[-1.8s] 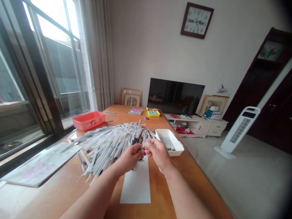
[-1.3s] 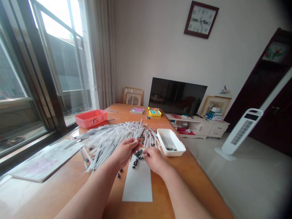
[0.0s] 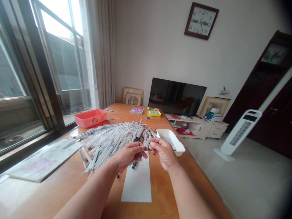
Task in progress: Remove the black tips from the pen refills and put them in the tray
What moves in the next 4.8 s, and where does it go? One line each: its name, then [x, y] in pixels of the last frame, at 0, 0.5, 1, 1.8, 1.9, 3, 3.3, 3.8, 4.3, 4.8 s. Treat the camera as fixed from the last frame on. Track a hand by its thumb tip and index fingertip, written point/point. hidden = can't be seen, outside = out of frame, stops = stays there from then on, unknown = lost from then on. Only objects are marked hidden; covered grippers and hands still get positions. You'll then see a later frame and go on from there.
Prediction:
left hand: [145, 147]/[147, 150] [146, 148]/[148, 152] [146, 149]/[148, 154] [148, 152]/[148, 157] [148, 152]/[148, 157] [147, 148]/[148, 153] [146, 147]/[147, 152] [148, 149]/[146, 152] [148, 148]/[150, 155] [149, 151]/[145, 155]
right hand: [152, 143]/[150, 142] [151, 144]/[149, 142] [150, 145]/[149, 144] [150, 143]/[152, 152] [151, 142]/[151, 151] [151, 141]/[153, 149] [150, 142]/[149, 146] [150, 141]/[148, 144] [152, 140]/[153, 145] [151, 140]/[153, 146]

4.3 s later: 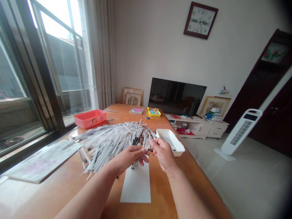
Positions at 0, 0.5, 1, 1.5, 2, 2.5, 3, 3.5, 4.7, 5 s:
translucent white pen barrel: [143, 153] [147, 150] [145, 148] [146, 148] [150, 145] [153, 144] [154, 143] [148, 139] [136, 144] [137, 145]
left hand: [147, 148]/[149, 155] [148, 152]/[144, 155] [147, 149]/[145, 155] [149, 150]/[145, 155] [126, 139]/[126, 139] [132, 146]/[136, 139] [130, 148]/[133, 145] [132, 135]/[134, 135] [134, 137]/[135, 137] [135, 138]/[136, 137]
right hand: [151, 140]/[152, 145] [150, 140]/[152, 146] [151, 140]/[149, 144] [149, 140]/[147, 145] [162, 136]/[159, 140] [165, 135]/[162, 139] [165, 135]/[162, 139] [161, 136]/[159, 139] [140, 151]/[138, 150] [141, 150]/[139, 151]

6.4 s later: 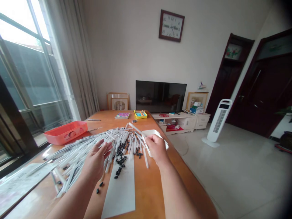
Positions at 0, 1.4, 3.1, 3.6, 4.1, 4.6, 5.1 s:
translucent white pen barrel: [137, 130] [137, 139] [130, 153] [131, 152] [131, 152] [137, 140] [151, 134]
left hand: [108, 143]/[106, 139] [110, 152]/[110, 151] [111, 161]/[111, 161] [112, 163]/[112, 163] [110, 162]/[111, 163] [107, 156]/[106, 159] [110, 157]/[110, 160]
right hand: [147, 139]/[145, 141] [146, 141]/[144, 143] [134, 153]/[130, 148] [134, 151]/[131, 146] [135, 151]/[131, 146] [140, 147]/[138, 139] [148, 142]/[147, 135]

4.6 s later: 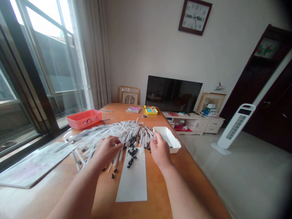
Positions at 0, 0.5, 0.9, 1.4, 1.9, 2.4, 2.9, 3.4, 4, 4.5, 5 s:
translucent white pen barrel: [151, 134] [166, 130] [167, 131] [160, 135] [150, 133] [136, 146] [135, 147] [125, 143] [138, 144] [140, 147] [139, 148]
thin pen refill: hidden [143, 140] [143, 140] [141, 140] [137, 143] [124, 140] hidden hidden hidden hidden hidden
left hand: [122, 145]/[121, 147] [128, 146]/[127, 149] [128, 147]/[127, 150] [127, 146]/[128, 146] [128, 145]/[128, 147] [131, 139]/[132, 140] [137, 142]/[139, 146] [128, 136]/[131, 136] [136, 145]/[139, 144] [139, 151]/[144, 150] [139, 152]/[143, 152]
right hand: [154, 142]/[152, 134] [162, 137]/[162, 131] [162, 137]/[162, 130] [159, 139]/[158, 133] [152, 142]/[149, 137] [139, 151]/[137, 149] [134, 151]/[134, 152] [137, 157]/[136, 158] [144, 144]/[145, 143] [146, 143]/[145, 143] [144, 145]/[144, 144]

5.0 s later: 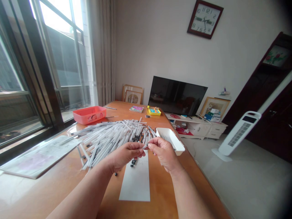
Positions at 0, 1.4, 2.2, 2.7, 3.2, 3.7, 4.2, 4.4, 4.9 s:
left hand: [145, 151]/[148, 152] [145, 156]/[147, 155] [147, 151]/[147, 155] [148, 152]/[144, 154] [148, 149]/[145, 152] [147, 150]/[143, 155] [148, 150]/[143, 154] [147, 150]/[143, 154] [139, 139]/[138, 142]
right hand: [150, 145]/[150, 144] [147, 145]/[149, 151] [149, 144]/[155, 152] [151, 140]/[152, 150] [151, 140]/[152, 148] [152, 139]/[152, 146] [152, 138]/[151, 144] [152, 138]/[152, 146] [156, 136]/[154, 141]

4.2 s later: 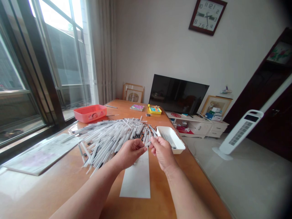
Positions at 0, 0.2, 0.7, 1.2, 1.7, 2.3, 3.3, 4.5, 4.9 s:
translucent white pen barrel: [148, 146] [149, 145] [145, 145] [149, 143] [151, 143] [155, 140] [155, 141] [158, 139] [157, 139]
left hand: [148, 148]/[143, 152] [147, 148]/[143, 152] [139, 137]/[139, 141] [125, 140]/[129, 140] [122, 142]/[127, 143] [131, 144]/[137, 141] [124, 144]/[130, 139] [126, 136]/[130, 134] [139, 139]/[142, 138]
right hand: [152, 136]/[151, 143] [152, 136]/[152, 144] [157, 134]/[154, 139] [162, 133]/[159, 138] [163, 132]/[161, 138] [167, 132]/[164, 138] [167, 132]/[164, 137] [170, 131]/[168, 138] [171, 131]/[166, 136]

